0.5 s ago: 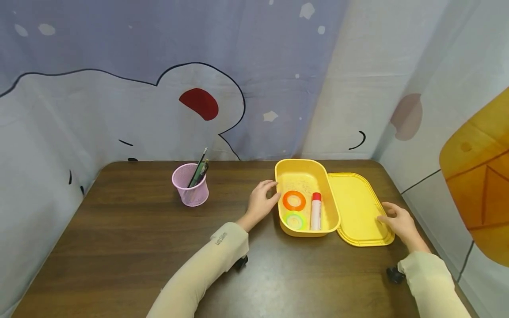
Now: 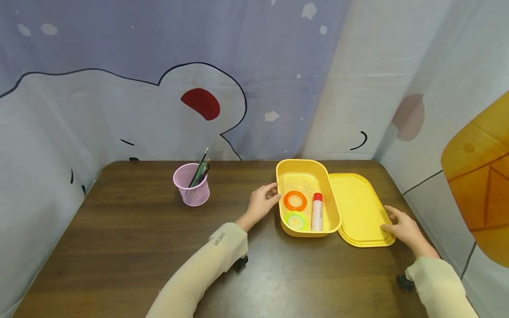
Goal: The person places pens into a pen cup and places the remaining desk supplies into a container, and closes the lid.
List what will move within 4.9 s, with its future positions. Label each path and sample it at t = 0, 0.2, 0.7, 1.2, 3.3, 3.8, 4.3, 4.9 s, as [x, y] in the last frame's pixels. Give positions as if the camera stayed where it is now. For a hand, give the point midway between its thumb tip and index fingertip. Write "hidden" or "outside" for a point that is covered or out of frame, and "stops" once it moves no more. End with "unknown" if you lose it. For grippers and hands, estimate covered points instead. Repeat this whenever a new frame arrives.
yellow plastic container lid: [360, 209] [360, 209] [360, 209] [360, 210] hidden [365, 184] [364, 183] [361, 179]
right hand: [378, 214] [380, 217] [384, 221] [385, 222] unknown

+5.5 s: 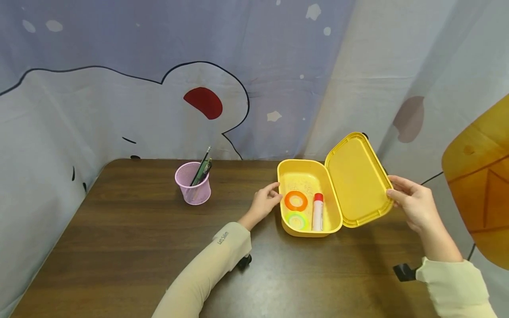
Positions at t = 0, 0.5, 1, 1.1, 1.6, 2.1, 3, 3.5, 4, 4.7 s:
yellow plastic container lid: [359, 179] [352, 180] [342, 181] [338, 181] [327, 183] [317, 184] [312, 192] [312, 194] stops
right hand: [380, 183] [368, 183] [346, 182] [340, 183] [320, 187] [303, 193] [286, 204] [282, 208] [281, 210] [313, 194]

